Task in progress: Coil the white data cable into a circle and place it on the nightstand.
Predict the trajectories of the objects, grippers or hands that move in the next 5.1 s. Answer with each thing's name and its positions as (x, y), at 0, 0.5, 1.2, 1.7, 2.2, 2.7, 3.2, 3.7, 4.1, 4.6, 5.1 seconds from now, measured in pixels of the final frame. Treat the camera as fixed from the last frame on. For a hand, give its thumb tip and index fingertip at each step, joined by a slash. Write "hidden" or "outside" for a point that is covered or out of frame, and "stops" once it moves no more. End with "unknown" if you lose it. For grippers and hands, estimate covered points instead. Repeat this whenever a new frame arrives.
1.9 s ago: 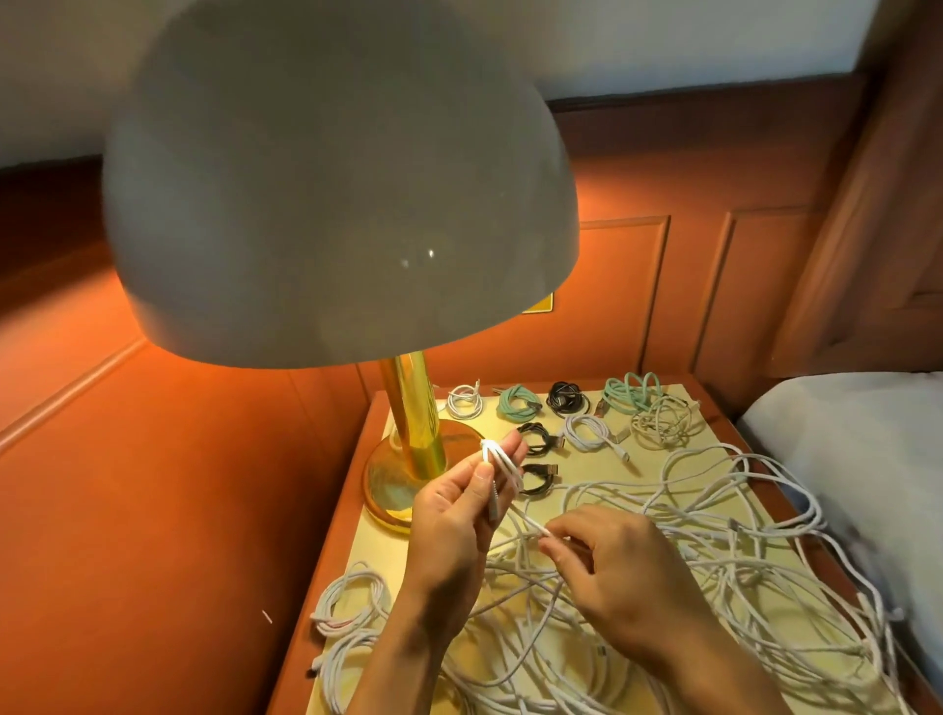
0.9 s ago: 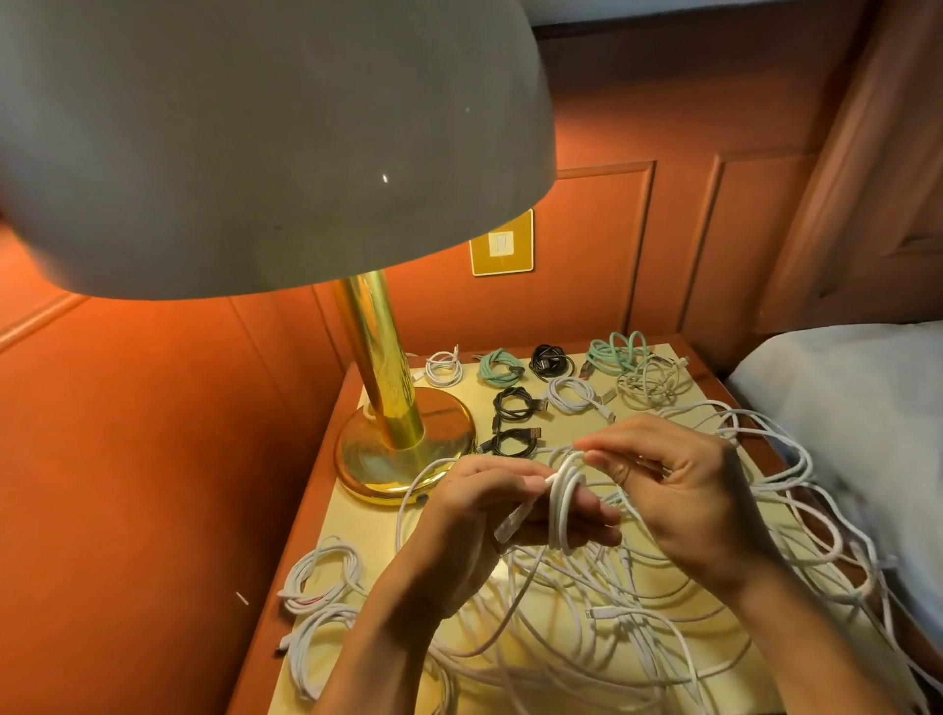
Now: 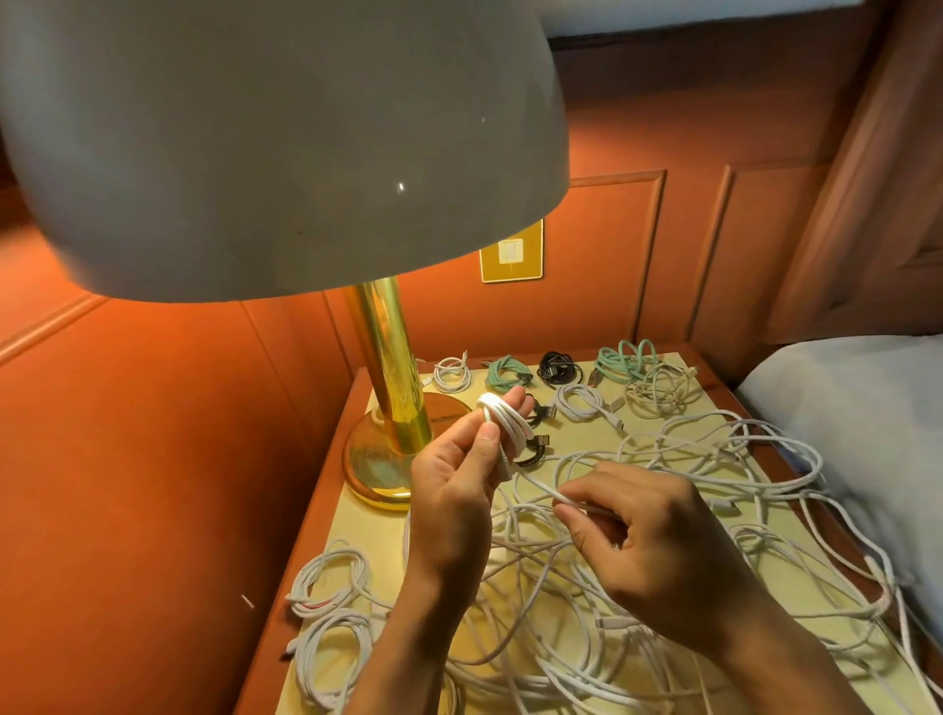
white data cable: (505, 425) (541, 474) (568, 506) (504, 436) (526, 477) (566, 512) (581, 495) (546, 485) (567, 498) (526, 466) (534, 464)
left hand: (494, 423)/(515, 394) (524, 477)/(560, 496) (541, 482)/(598, 507) (478, 432)/(528, 403) (520, 505)/(555, 484) (570, 515)/(587, 537) (578, 471)/(571, 509) (530, 442)/(552, 489) (545, 464)/(573, 505) (501, 434)/(527, 471) (508, 442)/(536, 474)
right hand: (563, 507)/(556, 508) (593, 481)/(590, 460) (606, 469)/(587, 447) (551, 501)/(539, 483) (568, 498)/(568, 489) (585, 503)/(563, 497) (597, 472)/(580, 473) (600, 497)/(578, 478) (635, 456)/(632, 437) (580, 513)/(571, 489) (598, 484)/(597, 463)

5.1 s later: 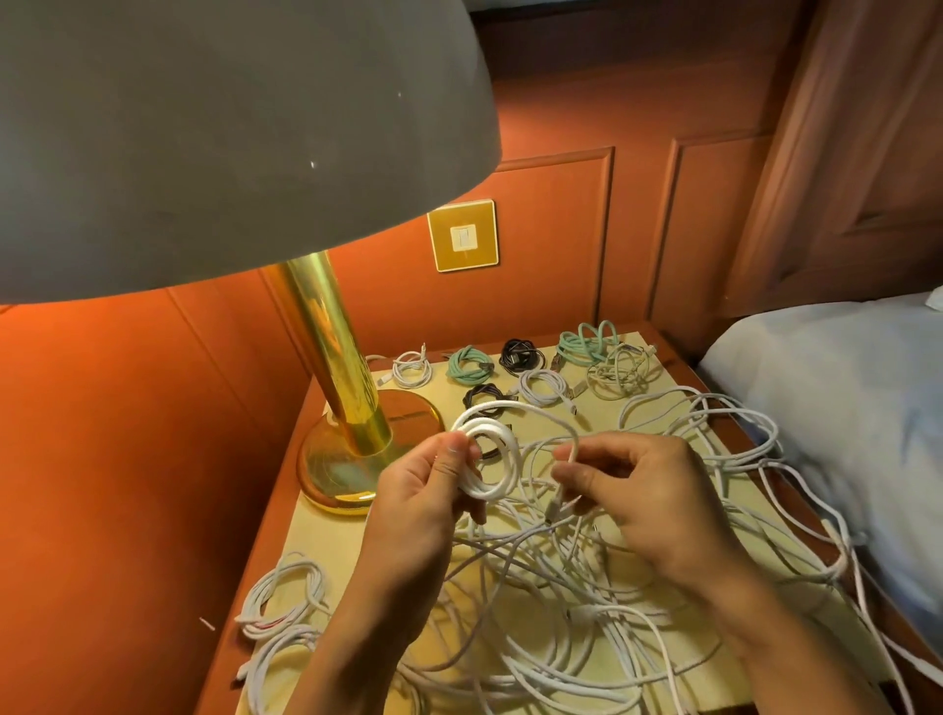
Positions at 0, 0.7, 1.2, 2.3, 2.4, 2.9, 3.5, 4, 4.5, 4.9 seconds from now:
white data cable: (489, 456) (529, 469) (517, 459) (483, 445) (476, 443) (482, 443) (478, 443) (542, 453) (546, 444) (551, 448)
left hand: (458, 435)/(491, 466) (503, 438)/(534, 467) (485, 432)/(514, 455) (459, 433)/(485, 460) (451, 428)/(477, 455) (462, 434)/(493, 459) (442, 431)/(475, 461) (520, 458)/(547, 471) (526, 452)/(556, 456) (534, 456)/(562, 465)
right hand: (557, 471)/(554, 450) (561, 443)/(525, 461) (500, 487)/(510, 484) (595, 437)/(574, 461) (595, 429)/(585, 458) (566, 476)/(552, 473) (606, 430)/(605, 419) (593, 436)/(590, 427) (580, 445)/(574, 452) (590, 442)/(555, 448)

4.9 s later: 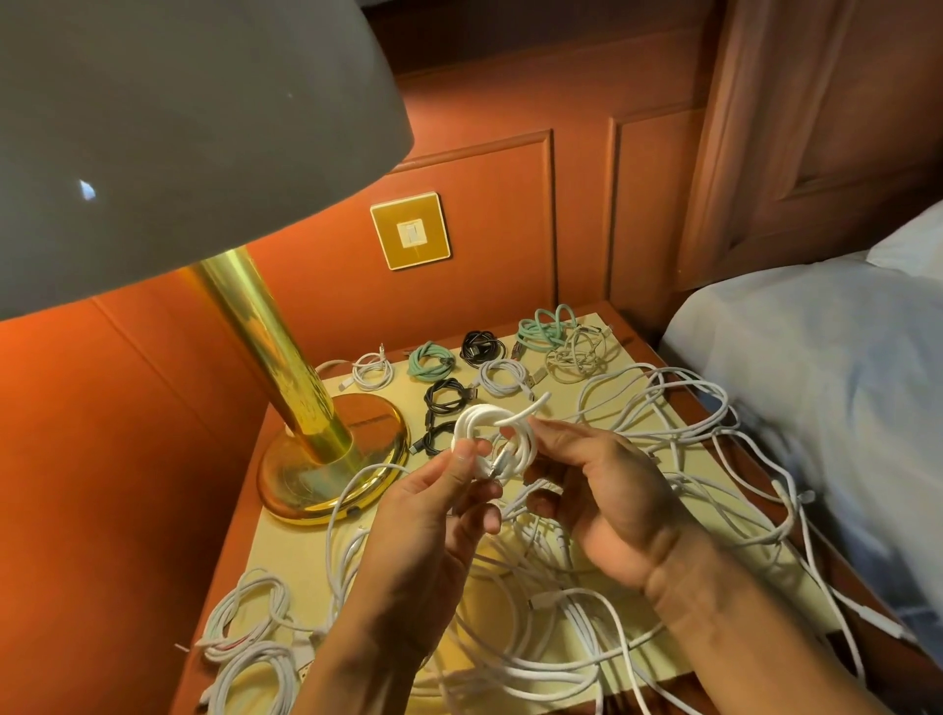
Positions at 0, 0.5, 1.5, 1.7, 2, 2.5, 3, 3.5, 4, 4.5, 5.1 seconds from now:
white data cable: (495, 439) (477, 443) (456, 475) (456, 470) (454, 466) (459, 467) (457, 460) (486, 464) (545, 416) (555, 412) (533, 407)
left hand: (479, 449)/(507, 455) (462, 450)/(486, 454) (452, 471)/(449, 475) (446, 468)/(445, 481) (436, 460)/(444, 478) (446, 474)/(462, 480) (447, 465)/(466, 467) (468, 474)/(472, 451) (499, 471)/(502, 448) (498, 482)/(502, 438) (506, 480)/(503, 441)
right hand: (531, 430)/(499, 438) (487, 461)/(466, 460) (511, 459)/(496, 462) (528, 435)/(510, 435) (529, 425)/(513, 422) (507, 454)/(498, 440) (529, 428)/(508, 424) (509, 452)/(503, 452) (560, 413)/(554, 424) (566, 413)/(559, 427) (549, 406)/(543, 416)

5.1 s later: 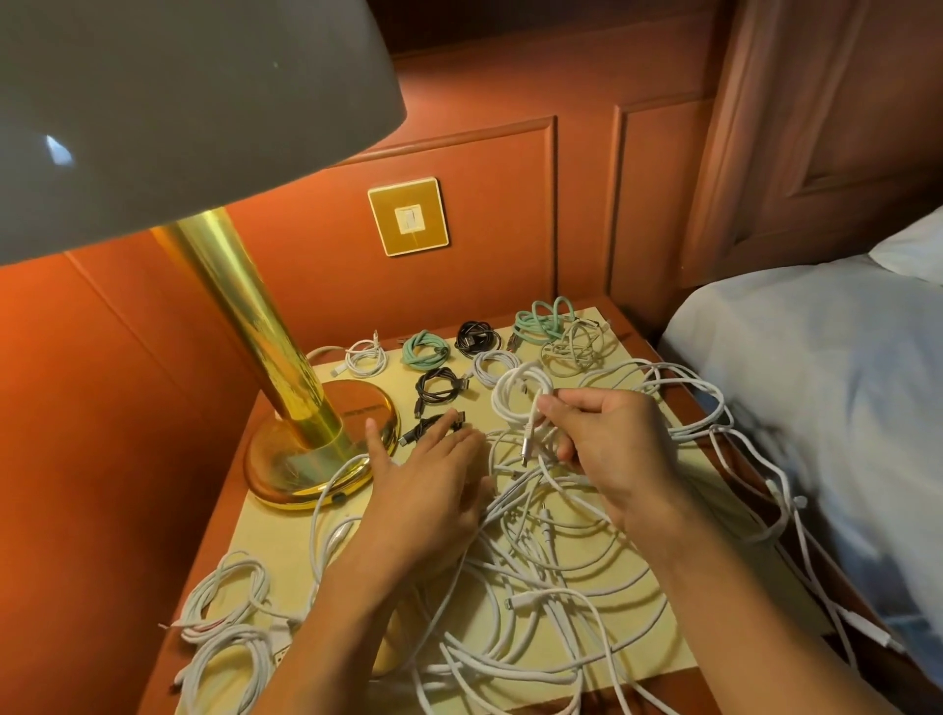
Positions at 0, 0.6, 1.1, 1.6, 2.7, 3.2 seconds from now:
white data cable: (522, 397) (492, 404) (493, 405) (486, 407) stops
left hand: (494, 471)/(493, 432) (455, 464)/(475, 444) (440, 455)/(457, 454) (426, 473)/(440, 471) (475, 546)/(483, 516) (526, 545)/(536, 511)
right hand: (540, 398)/(533, 408) (507, 390)/(513, 411) (523, 397)/(530, 387) (520, 415)/(513, 406) (536, 596)/(562, 606) (562, 547)/(556, 542)

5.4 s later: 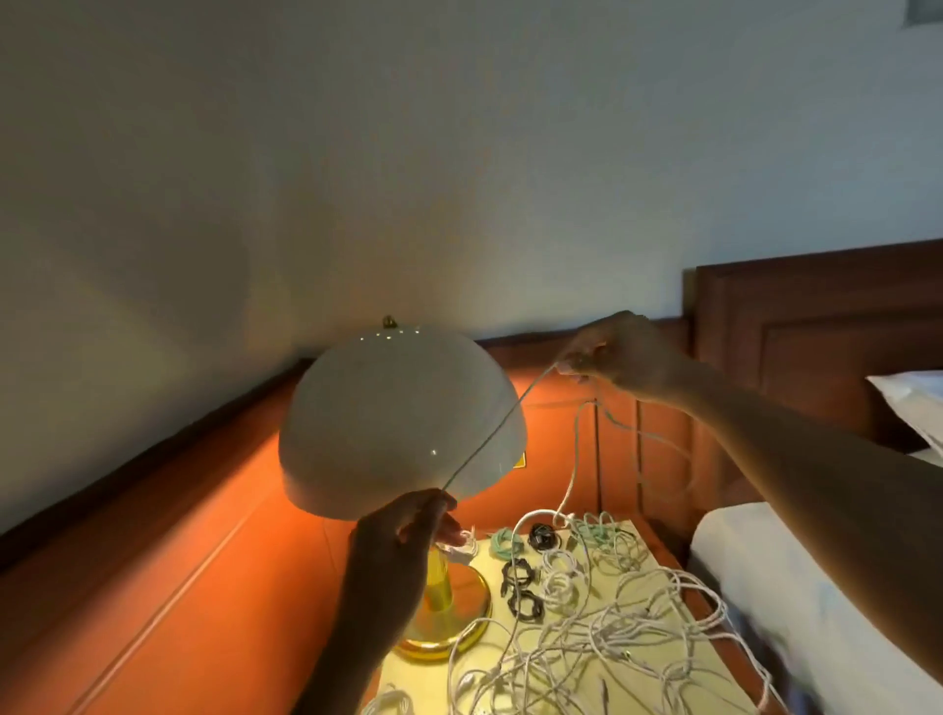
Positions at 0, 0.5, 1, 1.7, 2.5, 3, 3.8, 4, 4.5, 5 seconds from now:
thin off-white data cable: (508, 416) (507, 393) (522, 395) (509, 556) (480, 565) (513, 566) (502, 637) (529, 638) (541, 642) (514, 599)
right hand: (573, 364)/(562, 362) (629, 344)/(615, 353) (663, 372)/(641, 385) (694, 573)/(679, 583) (510, 583)/(493, 544) (534, 562)/(523, 557) (546, 669)/(536, 664) (543, 652)/(539, 642) (548, 593)/(543, 584) (544, 612)/(537, 599)

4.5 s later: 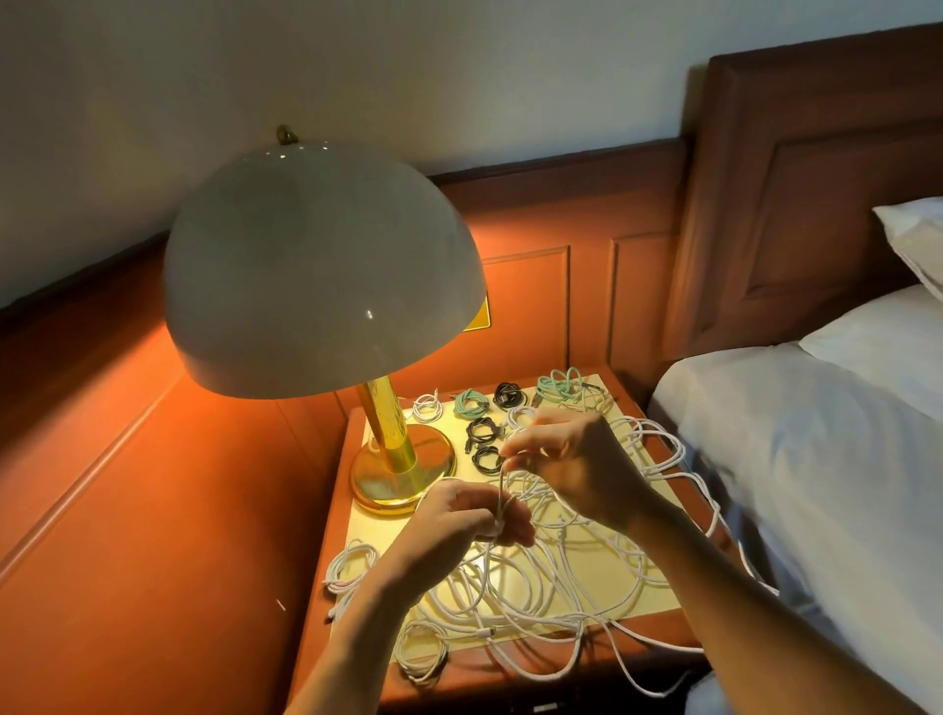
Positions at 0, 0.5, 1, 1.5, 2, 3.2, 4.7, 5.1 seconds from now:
thin off-white data cable: (500, 504) (474, 462) (435, 447) (463, 469) (492, 490) (464, 471) (461, 458) (457, 457)
left hand: (499, 523)/(526, 521) (470, 458)/(483, 440) (436, 449)/(439, 427) (465, 477)/(480, 457) (477, 516)/(512, 496) (460, 501)/(481, 455) (456, 484)/(464, 436) (464, 497)/(464, 434)
right hand: (507, 458)/(503, 449) (505, 470)/(499, 458) (495, 488)/(493, 489) (490, 491)/(486, 484) (522, 459)/(519, 451) (499, 484)/(496, 480) (492, 499)/(494, 498) (510, 480)/(508, 484)

